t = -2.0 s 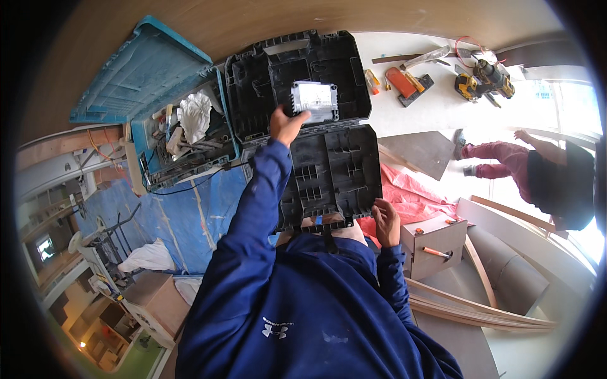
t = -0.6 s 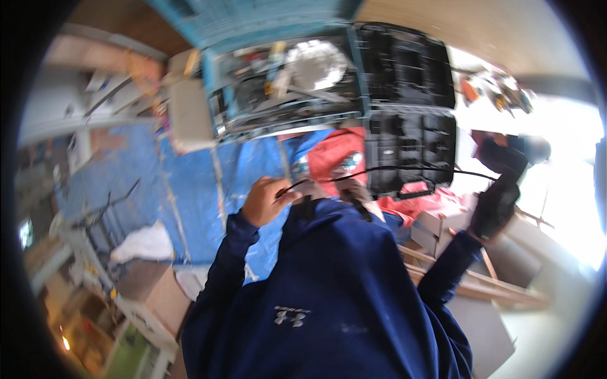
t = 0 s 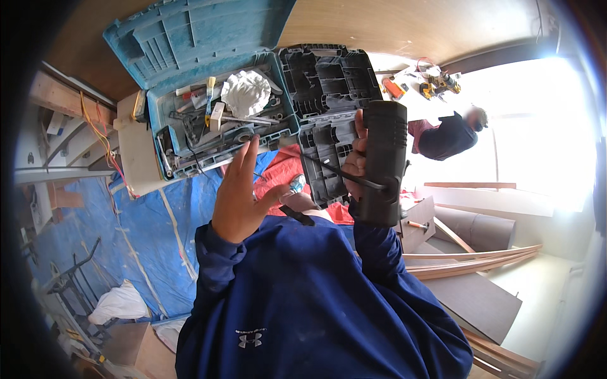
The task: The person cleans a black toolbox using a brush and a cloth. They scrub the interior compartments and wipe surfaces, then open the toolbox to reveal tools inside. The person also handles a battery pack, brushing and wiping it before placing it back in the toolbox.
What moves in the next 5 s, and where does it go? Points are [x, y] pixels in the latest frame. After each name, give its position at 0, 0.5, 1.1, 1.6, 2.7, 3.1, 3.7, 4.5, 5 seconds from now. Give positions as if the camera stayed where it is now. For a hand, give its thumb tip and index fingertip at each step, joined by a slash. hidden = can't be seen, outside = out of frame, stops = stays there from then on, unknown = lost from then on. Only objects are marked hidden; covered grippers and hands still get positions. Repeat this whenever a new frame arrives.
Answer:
black and yellow DeWalt battery charger with cord: [382, 161] [344, 143] [388, 151] [336, 174] [49, 255] hidden hidden [111, 225] [315, 218]
left hand: [285, 187]/[254, 139] [282, 166]/[273, 129] [346, 196]/[360, 169] [354, 258]/[312, 174] [67, 278]/[52, 264] unknown
right hand: [394, 141]/[371, 131] [375, 131]/[349, 116] [376, 140]/[346, 120] [378, 170]/[346, 147] [316, 136]/[312, 125] [234, 0]/outside unknown

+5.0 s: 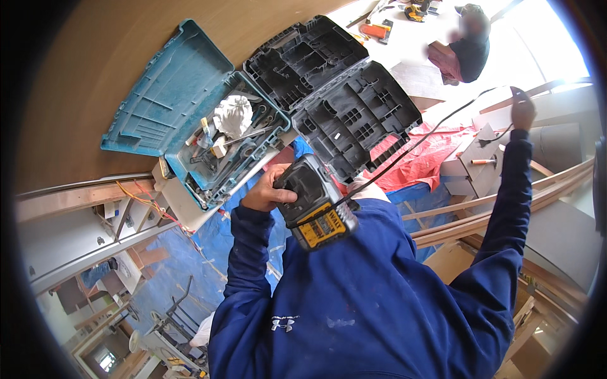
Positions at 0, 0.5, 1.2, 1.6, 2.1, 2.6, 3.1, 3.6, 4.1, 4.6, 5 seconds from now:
black and yellow DeWalt battery charger with cord: [313, 202] [270, 158] [365, 104] [343, 92] [385, 108] [370, 81] [350, 64] [327, 49] stops
left hand: [290, 201]/[307, 176] [261, 129]/[280, 100] [363, 97]/[344, 85] [347, 93]/[319, 81] [347, 149]/[342, 148] [357, 105]/[327, 85] [360, 76]/[341, 71] [344, 93]/[332, 92] [329, 112]/[321, 109] [335, 126]/[327, 120] [321, 97]/[320, 95]
right hand: [512, 89]/[514, 86] [426, 124]/[420, 124] [373, 166]/[335, 135] [389, 90]/[358, 85] [401, 96]/[385, 88] [380, 72]/[372, 60] [339, 72]/[364, 45] [319, 56]/[328, 30] [317, 56]/[324, 37] [340, 58]/[350, 55] [334, 88]/[331, 88]

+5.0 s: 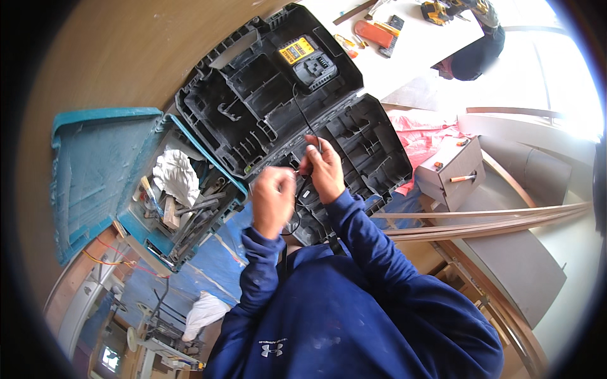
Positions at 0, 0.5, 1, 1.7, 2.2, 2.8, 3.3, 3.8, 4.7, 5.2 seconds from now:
black and yellow DeWalt battery charger with cord: [307, 63] [304, 64] [302, 63] [261, 100] [253, 308] [242, 269] [225, 306] [278, 352] [251, 308] [234, 296]
left hand: [290, 175]/[289, 167] [305, 78]/[285, 33] [298, 69]/[268, 41] [241, 112]/[267, 99] [226, 335]/[204, 247] [206, 275]/[232, 244] [216, 301]/[197, 269] [274, 358]/[252, 314] [265, 308]/[232, 281] [218, 296]/[213, 267]
right hand: [309, 145]/[304, 138] [308, 159]/[305, 143] [340, 137]/[326, 126] [337, 181]/[360, 135] [283, 315]/[273, 262] [288, 336]/[273, 343] [296, 296]/[287, 287] [306, 290]/[309, 280] [316, 353]/[301, 337] [307, 303]/[312, 299]

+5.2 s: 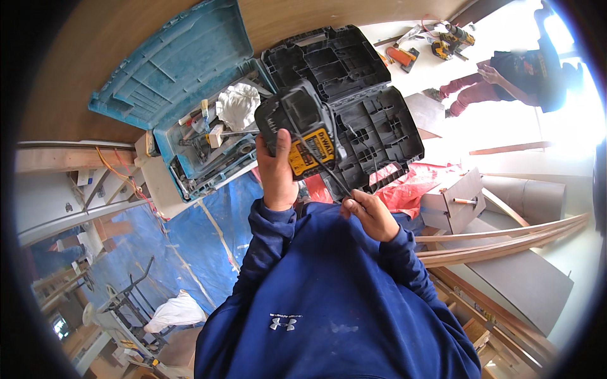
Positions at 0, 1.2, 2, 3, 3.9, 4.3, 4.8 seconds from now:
black and yellow DeWalt battery charger with cord: [299, 131] [330, 170] [334, 181] [379, 227] [375, 80] [357, 59] [371, 66]
left hand: [280, 132]/[277, 123] [327, 192]/[310, 158] [314, 184]/[297, 183] [366, 240]/[367, 239] [377, 78]/[363, 77] [354, 52]/[346, 55] [337, 47]/[344, 55]
right hand: [345, 201]/[346, 209] [420, 152]/[421, 132] [344, 202]/[339, 195] [319, 141]/[322, 123] [383, 66]/[378, 61] [352, 50]/[357, 38] [368, 53]/[361, 47]

